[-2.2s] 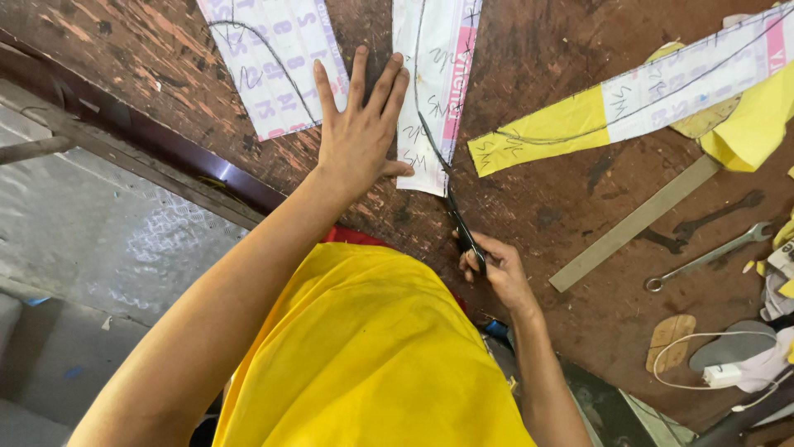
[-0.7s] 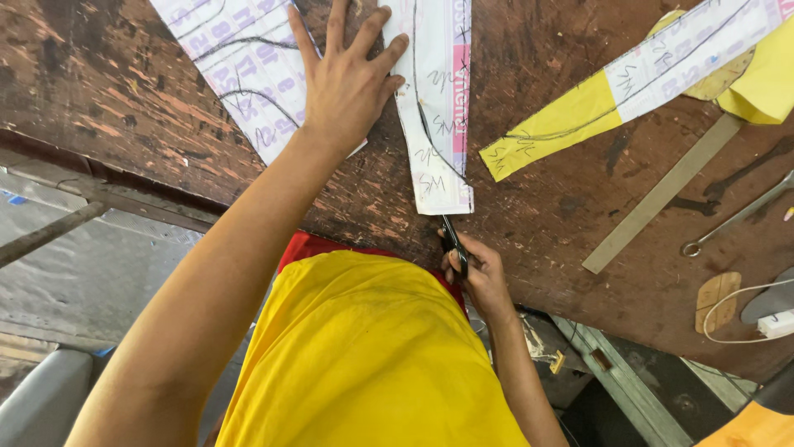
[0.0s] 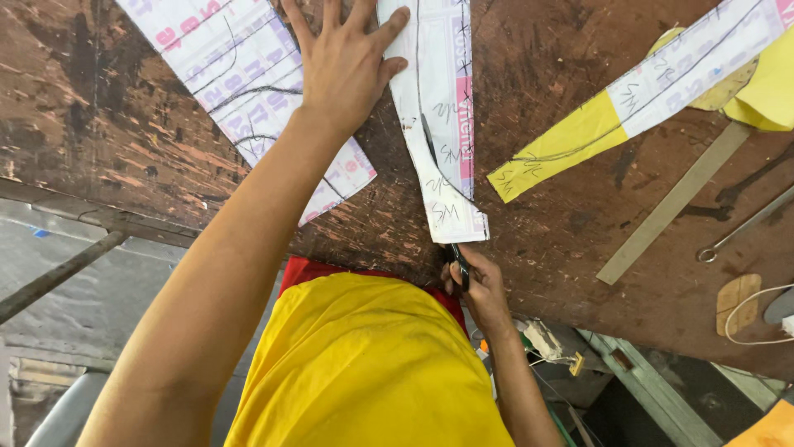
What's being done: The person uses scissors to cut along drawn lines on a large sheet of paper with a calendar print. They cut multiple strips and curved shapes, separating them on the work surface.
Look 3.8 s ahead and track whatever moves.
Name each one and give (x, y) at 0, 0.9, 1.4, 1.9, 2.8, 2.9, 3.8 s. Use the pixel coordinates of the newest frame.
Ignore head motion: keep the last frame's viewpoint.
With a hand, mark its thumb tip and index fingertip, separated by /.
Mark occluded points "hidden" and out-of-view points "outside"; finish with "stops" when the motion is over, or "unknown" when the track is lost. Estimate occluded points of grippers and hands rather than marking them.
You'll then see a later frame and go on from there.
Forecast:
black tailor scissors: (455, 258) (432, 171) (432, 174) (428, 161) (428, 158) (430, 154) (429, 134)
narrow curved white paper strip: (416, 137) (412, 109) (411, 99) (411, 80) (416, 75) (417, 70) (418, 59)
left hand: (401, 59)/(401, 9) (404, 48)/(405, 5) (396, 37)/(405, 4) (401, 37)/outside (406, 45)/outside (405, 44)/outside (407, 42)/outside
right hand: (451, 265)/(445, 250) (440, 240)/(434, 233) (437, 235)/(431, 226) (428, 219)/(424, 203) (423, 214)/(420, 198) (422, 211)/(421, 193) (423, 190)/(417, 196)

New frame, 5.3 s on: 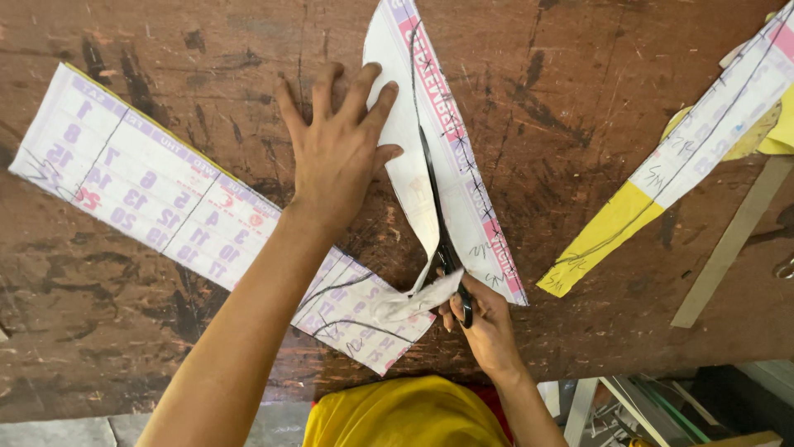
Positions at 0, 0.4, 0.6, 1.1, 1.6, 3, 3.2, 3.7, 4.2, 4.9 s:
black tailor scissors: (444, 241) (441, 235) (441, 233) (436, 222) (433, 223) (430, 187) (429, 189) (424, 190) (408, 215) (404, 189)
narrow curved white paper strip: (414, 199) (416, 199) (417, 200) (415, 200) (415, 198) (417, 187) (416, 188) (414, 186) (441, 211) (461, 198)
left hand: (396, 156)/(392, 88) (402, 157)/(393, 82) (402, 158)/(392, 81) (404, 157)/(393, 81) (385, 121)/(385, 61) (392, 123)/(382, 58) (392, 122)/(382, 61) (394, 124)/(382, 65) (375, 113)/(389, 70) (366, 115)/(389, 70)
right hand: (454, 299)/(437, 277) (448, 295)/(436, 270) (448, 290)/(436, 267) (447, 280)/(434, 252) (441, 280)/(434, 257) (430, 256)/(423, 230) (431, 252)/(422, 229) (422, 249)/(415, 222) (408, 243)/(403, 230) (403, 233)/(396, 218)

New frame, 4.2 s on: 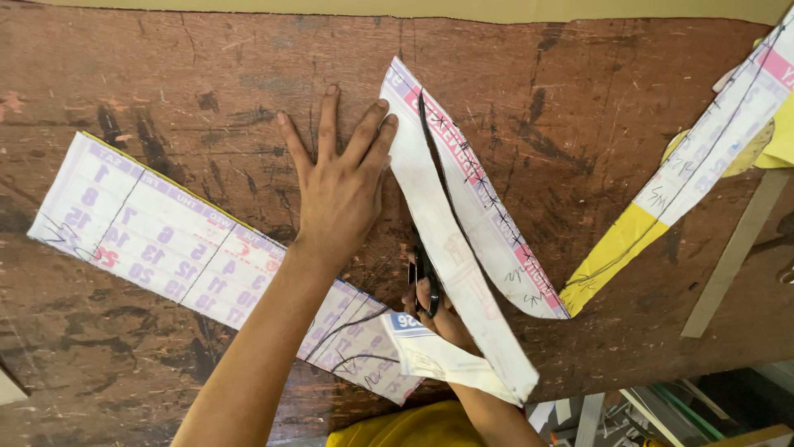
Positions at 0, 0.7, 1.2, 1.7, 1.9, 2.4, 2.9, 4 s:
black tailor scissors: (421, 261) (415, 238) (429, 346) (585, 350) (624, 344) (613, 317) (626, 234) (634, 240)
narrow curved white paper strip: (447, 242) (465, 229) (379, 207) (361, 195) (361, 195) (358, 219) (355, 233) (440, 309)
left hand: (379, 161)/(390, 120) (371, 163)/(391, 120) (368, 162)/(338, 81) (408, 266)/(388, 231) (436, 316)/(413, 283) (444, 333)/(418, 316) (433, 328)/(406, 333) (519, 386)/(503, 338)
right hand: (419, 279)/(411, 264) (414, 272)/(404, 254) (463, 402)/(455, 369) (613, 409)/(572, 382) (642, 396)/(609, 365) (608, 353)/(600, 327) (612, 275)/(629, 250) (528, 389)/(512, 349)

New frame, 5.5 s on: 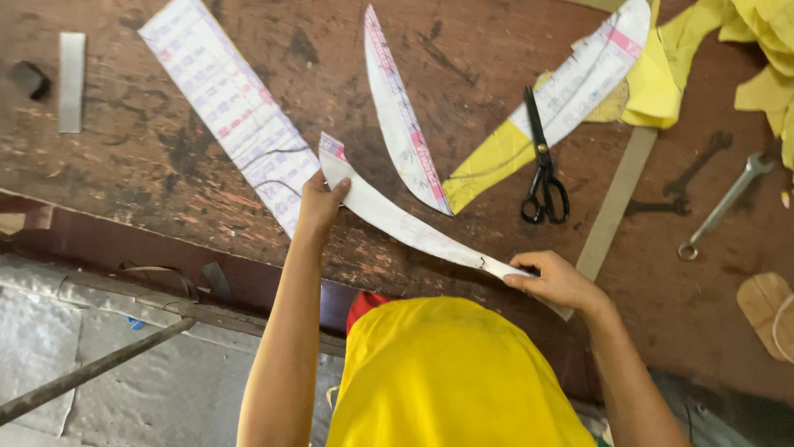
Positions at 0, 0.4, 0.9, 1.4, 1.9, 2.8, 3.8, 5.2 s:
black tailor scissors: (542, 161) (542, 161) (542, 161) (542, 161) (544, 148) (595, 223) (501, 297) (480, 275)
narrow curved white paper strip: (416, 233) (435, 256) stops
pointed white paper piece with pink edge: (399, 118) (399, 118) (399, 118) (396, 112) (396, 94) (410, 111) stops
calendar paper pattern with yellow end: (556, 109) (556, 109) (556, 109) (556, 109) (556, 109) (535, 111) (526, 147) (515, 180)
left hand: (346, 177)/(344, 169) (358, 210)/(318, 181) (450, 257)/(399, 211) (444, 207)/(435, 174) (411, 157)/(413, 129) (478, 183)/(463, 155) (500, 213)/(511, 183) (500, 209)/(507, 179)
right hand: (506, 278)/(508, 273) (541, 289)/(550, 253) (546, 305)/(568, 282) (550, 239)/(570, 216) (531, 205)/(548, 189) (598, 273)/(571, 264) (498, 353)/(481, 337) (452, 320)/(452, 309)

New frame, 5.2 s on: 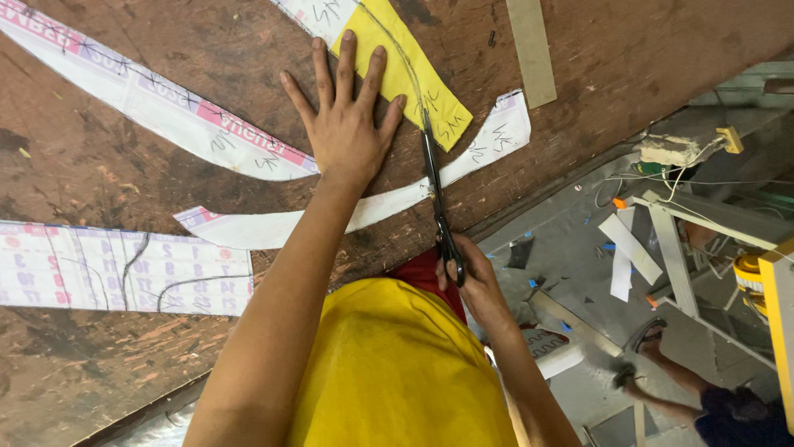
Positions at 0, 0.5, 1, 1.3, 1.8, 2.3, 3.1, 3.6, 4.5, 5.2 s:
black tailor scissors: (438, 201) (439, 201) (440, 197) (441, 197) (446, 187) (452, 177) (455, 155) (460, 150) (464, 122) (458, 96)
calendar paper pattern with yellow end: (387, 52) (389, 56) (396, 63) (395, 58) (392, 54) (386, 50) (382, 41) (379, 41) (371, 32) (373, 27)
right hand: (447, 261)/(441, 239) (449, 262)/(442, 239) (450, 261)/(444, 240) (451, 255)/(445, 235) (457, 244)/(449, 225) (469, 236)/(459, 215) (479, 216)/(469, 199) (485, 203)/(474, 185) (501, 173)/(488, 153) (504, 150)/(489, 131)

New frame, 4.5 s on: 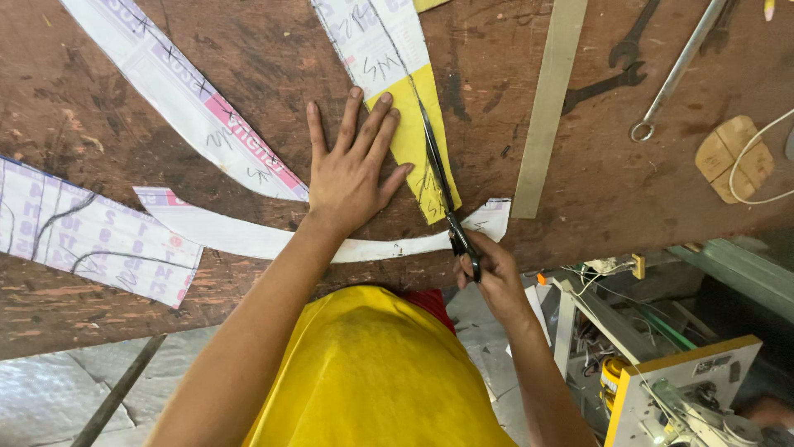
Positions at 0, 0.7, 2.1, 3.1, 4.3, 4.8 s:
black tailor scissors: (448, 205) (454, 184) (448, 147) (441, 114) (421, 79) (421, 64)
calendar paper pattern with yellow end: (395, 84) (397, 80) (385, 53) (375, 39) outside outside
left hand: (411, 168)/(393, 110) (410, 171)/(395, 114) (410, 167)/(396, 115) (410, 168)/(398, 118) (341, 38)/outside (341, 37)/outside
right hand: (462, 257)/(456, 231) (472, 239)/(464, 214) (470, 196)/(461, 175) (467, 163)/(458, 141) (452, 128)/(444, 110) (449, 109)/(440, 94)

